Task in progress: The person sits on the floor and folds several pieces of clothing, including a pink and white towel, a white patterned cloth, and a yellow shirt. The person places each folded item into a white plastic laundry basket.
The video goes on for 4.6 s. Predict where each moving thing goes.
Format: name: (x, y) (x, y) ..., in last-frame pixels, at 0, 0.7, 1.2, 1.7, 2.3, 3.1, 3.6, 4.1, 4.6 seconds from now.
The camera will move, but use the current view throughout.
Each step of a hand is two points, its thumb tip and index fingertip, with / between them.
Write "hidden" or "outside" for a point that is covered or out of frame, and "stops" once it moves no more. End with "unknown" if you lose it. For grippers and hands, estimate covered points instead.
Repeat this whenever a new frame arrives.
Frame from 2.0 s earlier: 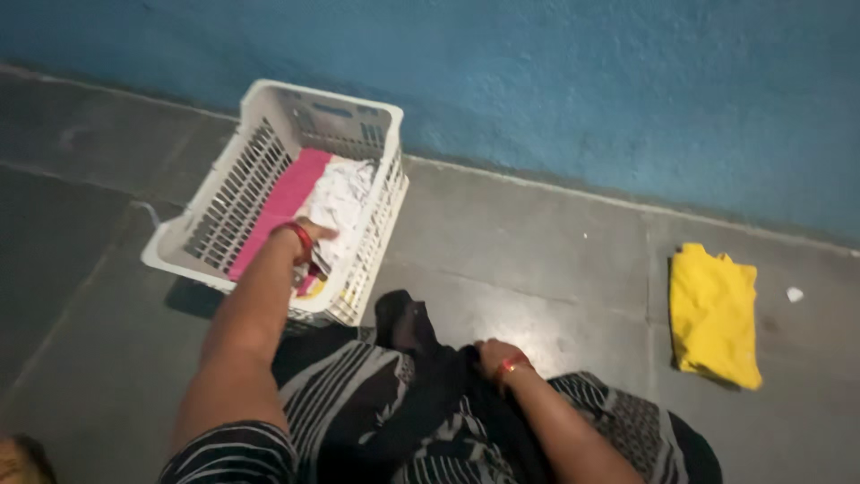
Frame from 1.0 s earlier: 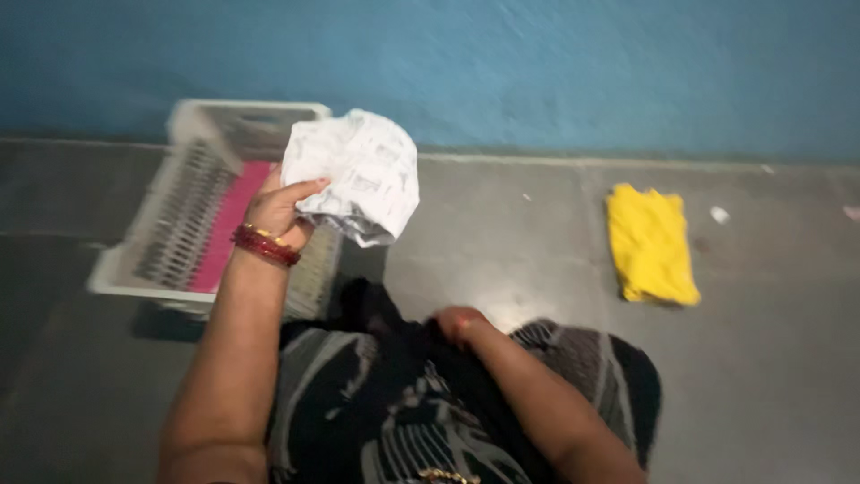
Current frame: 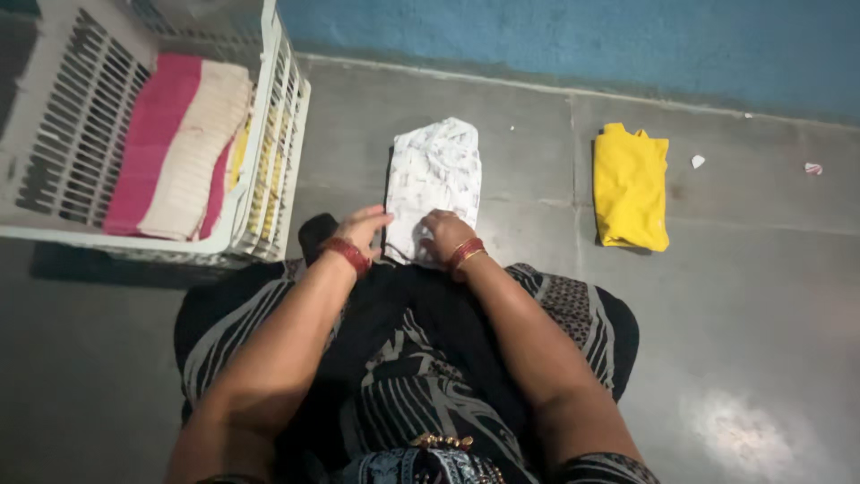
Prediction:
white patterned cloth: (434, 188) (437, 183) (436, 182) (439, 190) (439, 190) (466, 187) (552, 188) (561, 186) (570, 182)
left hand: (391, 217)/(386, 207) (411, 210)/(398, 200) (404, 232)/(410, 224) (398, 245)/(398, 241) (401, 255)/(403, 246) (408, 259)/(416, 249) (411, 263)/(416, 252) stops
right hand: (423, 241)/(423, 220) (436, 231)/(433, 222) (434, 237)/(433, 228) (457, 218)/(458, 215) (445, 238)/(478, 222) (494, 220)/(488, 203) (570, 243)/(569, 226) (535, 200)/(557, 176) (518, 228)/(524, 187)

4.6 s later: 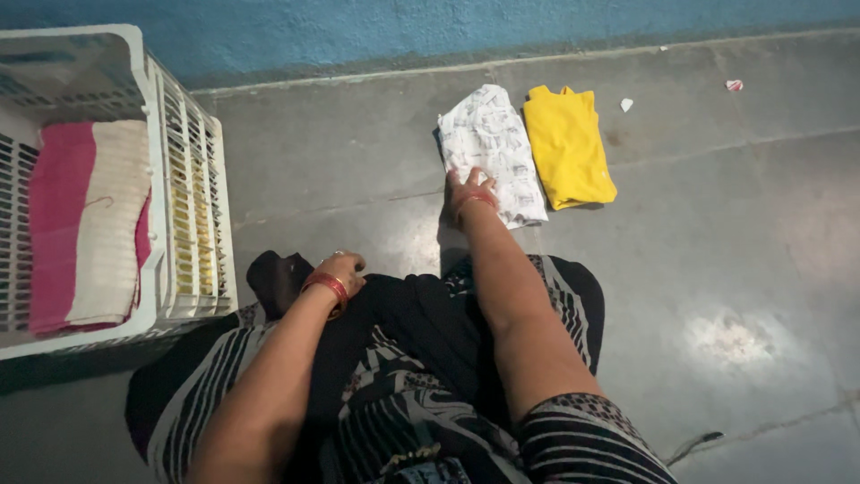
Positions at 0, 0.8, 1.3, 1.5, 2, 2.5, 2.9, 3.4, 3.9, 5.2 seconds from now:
pink and white striped towel: (91, 222) (91, 222) (91, 222) (91, 222) (91, 222) (91, 222) (89, 212) (99, 207) (87, 209) (73, 208)
left hand: (363, 283)/(362, 265) (362, 285)/(362, 267) (364, 286)/(362, 268) (368, 284)/(365, 266) (365, 280)/(364, 269) (147, 187)/(145, 175) (134, 237)/(117, 224) (146, 230)/(103, 205) (96, 186)/(105, 209) (108, 234)/(102, 222)
right hand: (456, 214)/(451, 171) (468, 211)/(456, 167) (458, 218)/(450, 171) (446, 222)/(429, 186) (401, 294)/(367, 274) (390, 287)/(364, 268) (406, 283)/(368, 265) (389, 273)/(371, 256) stops

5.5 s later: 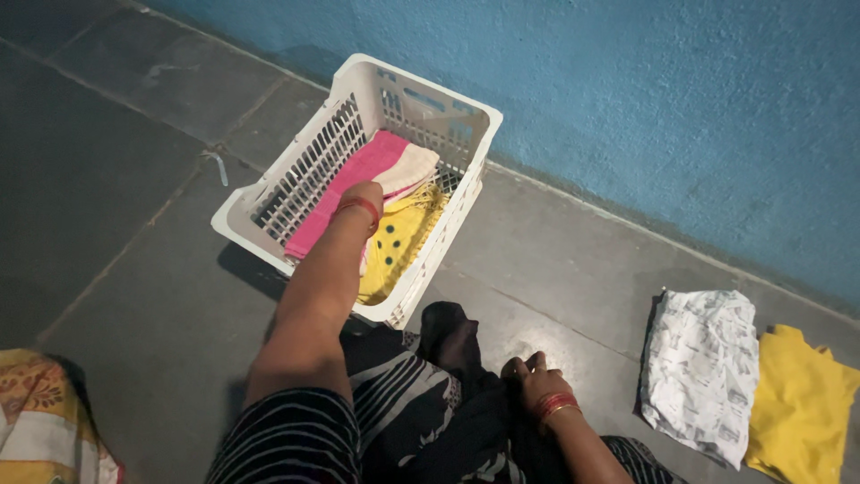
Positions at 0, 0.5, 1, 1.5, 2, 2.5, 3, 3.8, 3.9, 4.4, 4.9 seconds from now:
left hand: (364, 218)/(370, 207) (366, 194)/(370, 190) (383, 230)/(373, 199) (364, 222)/(366, 213) (358, 207)/(360, 196) (373, 212)/(363, 199) (360, 235)/(358, 219) (357, 227)/(355, 205) (359, 219)/(358, 196) (357, 234)/(374, 200) (334, 176)/(339, 168)

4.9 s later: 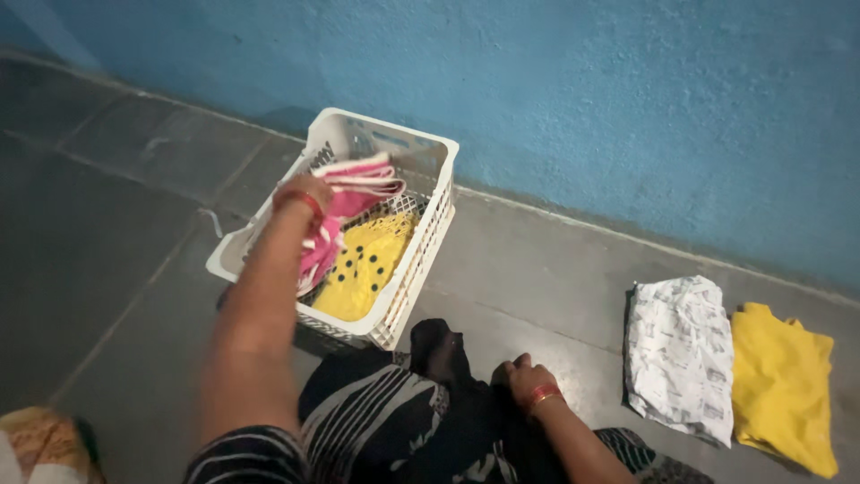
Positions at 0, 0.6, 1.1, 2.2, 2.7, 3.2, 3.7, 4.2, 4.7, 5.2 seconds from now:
pink and white striped towel: (333, 208) (459, 295) (576, 275) (557, 278) (559, 278) (562, 278) (562, 282) (567, 285) (572, 304) (584, 310)
left hand: (313, 209)/(317, 202) (418, 257)/(451, 235) (526, 298)/(537, 260) (512, 320)/(509, 316) (516, 319)/(515, 318) (521, 318)/(530, 317) (516, 312)/(518, 314) (520, 339)/(513, 320) (540, 369)/(537, 325) (541, 367)/(554, 317)
right hand: (523, 396)/(511, 365) (584, 331)/(505, 312) (607, 314)/(620, 278) (531, 341)/(539, 326) (572, 307)/(574, 312) (535, 330)/(535, 306) (521, 344)/(526, 325) (583, 326)/(591, 327) (600, 373)/(598, 372) (563, 288)/(573, 273)

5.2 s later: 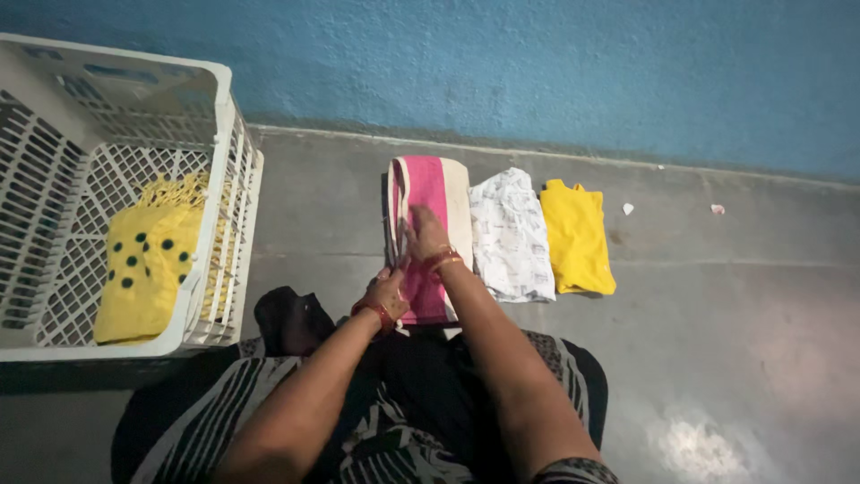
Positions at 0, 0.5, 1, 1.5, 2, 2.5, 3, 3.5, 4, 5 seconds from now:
left hand: (405, 304)/(405, 254) (414, 290)/(405, 269) (417, 311)/(415, 267) (408, 311)/(414, 269) (405, 306)/(402, 265) (411, 313)/(412, 268) (414, 313)/(414, 274) (415, 304)/(402, 262) (390, 305)/(403, 278) (298, 286)/(301, 257)
right hand: (407, 223)/(412, 206) (393, 179)/(404, 170) (367, 243)/(365, 224) (468, 301)/(469, 285) (448, 300)/(468, 272) (447, 295)/(470, 271) (466, 299)/(464, 290) (457, 296)/(459, 274) (440, 282)/(446, 259) (416, 321)/(404, 282)

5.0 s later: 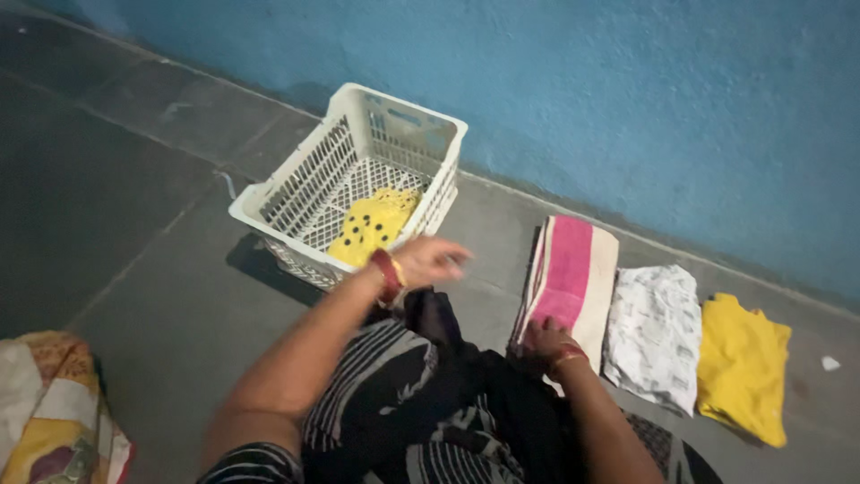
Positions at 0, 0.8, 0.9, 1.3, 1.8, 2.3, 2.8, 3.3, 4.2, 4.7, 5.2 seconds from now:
yellow fringed scarf with dark dots: (372, 226) (372, 226) (372, 226) (381, 225) (380, 191) (505, 241) (527, 224) (499, 255) (496, 259) (495, 262) (497, 267)
left hand: (457, 274)/(467, 255) (343, 234)/(333, 226) (346, 242)/(335, 235) (359, 250)/(346, 245) (363, 172)/(356, 162) (474, 228)/(482, 205) (483, 255)/(481, 232) (476, 283)/(483, 265) (469, 326)/(498, 312) (471, 341)/(498, 331) (469, 338)/(492, 331)
right hand: (532, 360)/(534, 322) (537, 350)/(540, 324) (539, 353)/(540, 323) (532, 350)/(537, 322) (529, 347)/(531, 336) (549, 283)/(511, 279) (540, 266)/(543, 252) (520, 292)/(529, 285) (514, 280)/(517, 276) (497, 256)/(504, 253) (502, 254)/(506, 241)

